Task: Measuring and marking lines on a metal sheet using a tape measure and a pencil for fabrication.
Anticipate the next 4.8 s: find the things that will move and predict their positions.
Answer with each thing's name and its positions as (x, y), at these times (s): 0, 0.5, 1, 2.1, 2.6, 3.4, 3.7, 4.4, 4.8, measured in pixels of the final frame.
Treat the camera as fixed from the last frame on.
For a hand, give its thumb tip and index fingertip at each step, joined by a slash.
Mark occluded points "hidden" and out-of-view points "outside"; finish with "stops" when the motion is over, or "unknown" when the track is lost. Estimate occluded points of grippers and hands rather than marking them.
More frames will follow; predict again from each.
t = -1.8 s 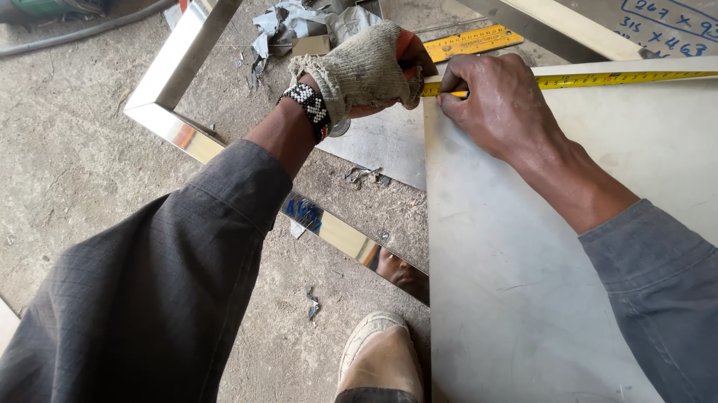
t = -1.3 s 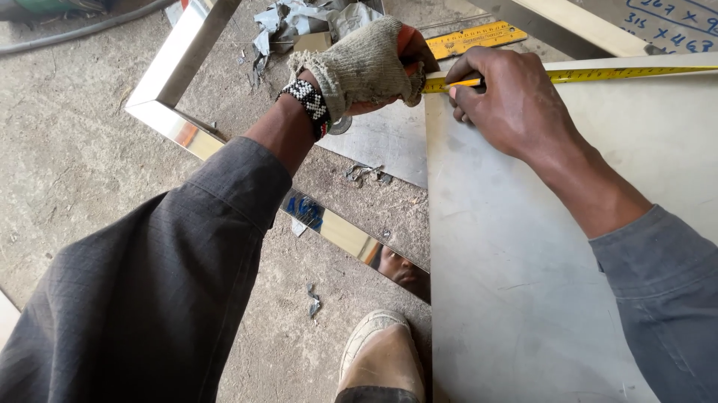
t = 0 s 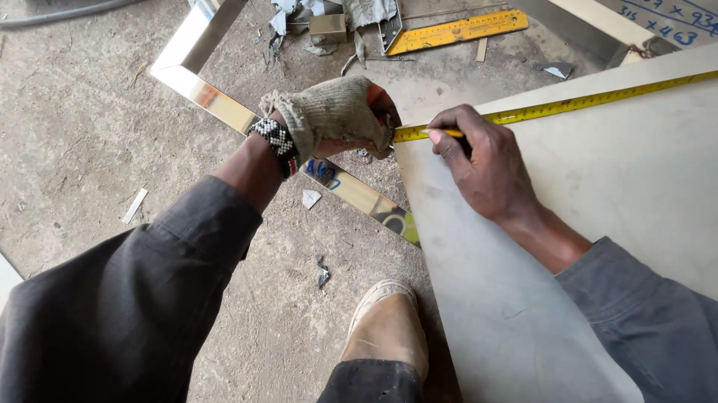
grey metal sheet: (583, 213) (583, 201) (573, 191) stops
yellow tape measure: (555, 107) (544, 105) (532, 96) (527, 98) (525, 100) stops
short yellow pencil: (448, 133) (458, 120) (449, 129) (445, 130) (442, 130) (424, 136) (433, 161) (423, 133) (418, 137)
left hand: (382, 155)/(393, 136) (372, 133)/(389, 133) (379, 157)/(397, 136) (384, 155)/(394, 140) (378, 142)/(393, 137) (377, 155)/(379, 143) (378, 159)/(362, 138) (379, 159)/(357, 134) (377, 151)/(350, 126)
right hand: (431, 135)/(435, 132) (450, 120)/(450, 116) (435, 131)/(436, 127) (433, 131)/(433, 128) (428, 132)/(429, 129) (415, 139)/(416, 141) (437, 169)/(454, 180) (413, 139)/(412, 140) (410, 139)/(411, 137)

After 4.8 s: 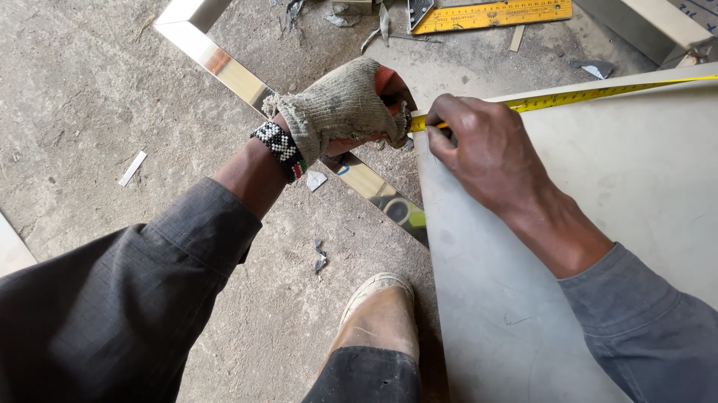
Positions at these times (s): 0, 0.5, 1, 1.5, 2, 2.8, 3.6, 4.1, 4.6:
grey metal sheet: (606, 201) (606, 201) (581, 231) (587, 233) (589, 230) (620, 256) (637, 319) outside (671, 300)
yellow tape measure: (563, 97) (603, 90) (501, 107) (504, 107) (504, 106) (558, 101) hidden hidden (509, 55)
short yellow pencil: (441, 125) (506, 94) hidden hidden hidden (617, 93) (706, 380) outside outside
left hand: (393, 137)/(368, 106) (390, 138)/(368, 107) (405, 106)/(418, 107) (401, 112)/(429, 106) (401, 113)/(432, 111) (447, 108)/(427, 119) unknown
right hand: (432, 128)/(433, 125) (493, 97)/(477, 95) (520, 103)/(520, 95) (523, 102)/(523, 93) (522, 100)/(520, 92) (578, 116)/(594, 76) outside outside outside

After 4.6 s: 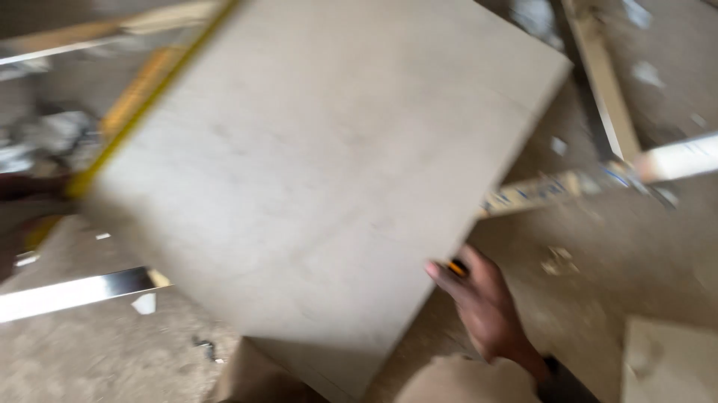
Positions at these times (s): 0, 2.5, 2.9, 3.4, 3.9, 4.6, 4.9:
grey metal sheet: (320, 162) (241, 163) (255, 160) (245, 160) (245, 156) (245, 157) (250, 157)
yellow tape measure: (157, 95) (200, 75) (200, 76) (193, 73) stops
short yellow pencil: (455, 268) outside outside outside outside outside outside
left hand: (25, 204)/(24, 182) (74, 178)/(61, 197) (81, 204)/(74, 189) (78, 197)/(69, 188) (83, 190)/(72, 187) (86, 194)/(85, 181) (84, 197)/(79, 186)
right hand: (428, 262)/(421, 248) outside outside outside outside (259, 13)/(258, 8) (262, 16)/(259, 8)

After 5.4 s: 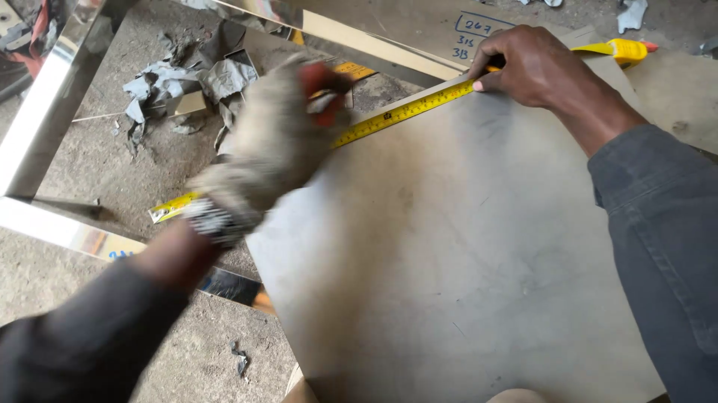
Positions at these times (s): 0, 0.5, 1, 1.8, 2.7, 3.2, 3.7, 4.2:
grey metal sheet: (449, 246) (479, 220) stops
yellow tape measure: (393, 116) (357, 133) stops
left hand: (345, 108)/(350, 88) (463, 97)/(461, 86) (459, 90)/(459, 87) (459, 91)/(459, 85) (471, 86)/(457, 87) (470, 90)/(457, 86) (460, 89)/(455, 89) (470, 87)/(456, 89)
right hand: (475, 86)/(472, 79) (478, 85)/(470, 78) (479, 87)/(472, 80) (487, 78)/(475, 85) (485, 82)/(473, 90) (481, 85)/(470, 86) (489, 81)/(478, 91) (481, 84)/(471, 87)

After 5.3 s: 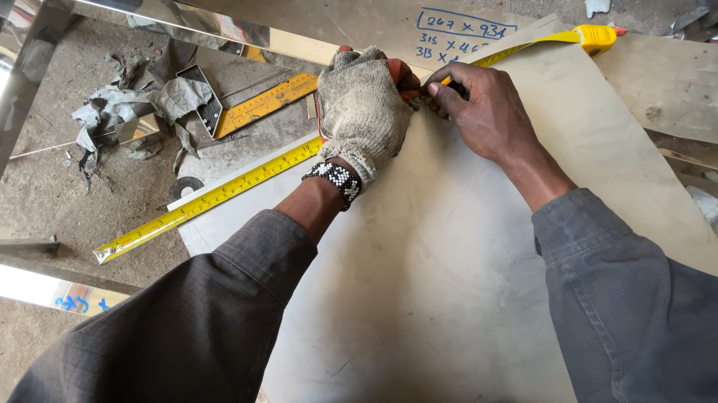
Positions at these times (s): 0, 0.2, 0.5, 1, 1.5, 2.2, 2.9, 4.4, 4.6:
short yellow pencil: (444, 82) (437, 87) (451, 88) (461, 77) (467, 74) (470, 76) (465, 75) (457, 82) (456, 82)
right hand: (434, 88)/(427, 94) (430, 96)/(432, 98) (438, 93)/(431, 104) (447, 76)/(437, 83) (454, 75)/(444, 70) (456, 75)/(447, 73) (450, 81)/(441, 74) (446, 89)/(437, 93) (446, 90)/(436, 94)

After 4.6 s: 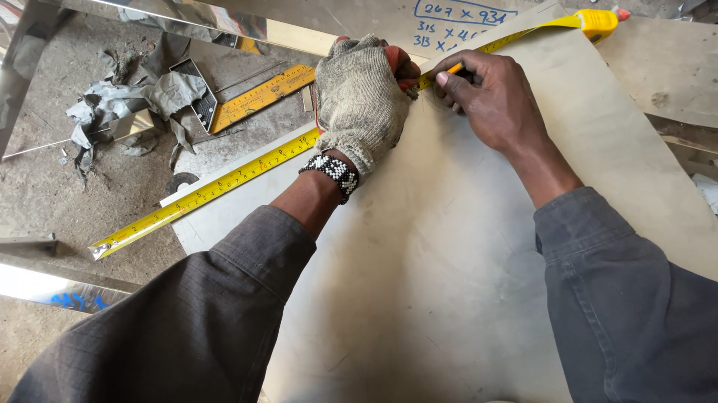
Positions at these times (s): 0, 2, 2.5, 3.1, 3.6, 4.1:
grey metal sheet: (435, 229) (468, 221) (500, 222) (445, 345) (445, 345) (442, 323)
yellow tape measure: (309, 139) (456, 75) (306, 179) (586, 339) outside (571, 298)
left hand: (403, 85)/(412, 79) (405, 90)/(425, 94) (482, 66)/(484, 47) (527, 305)/(545, 315) (384, 391)/(429, 388) (255, 397)/outside

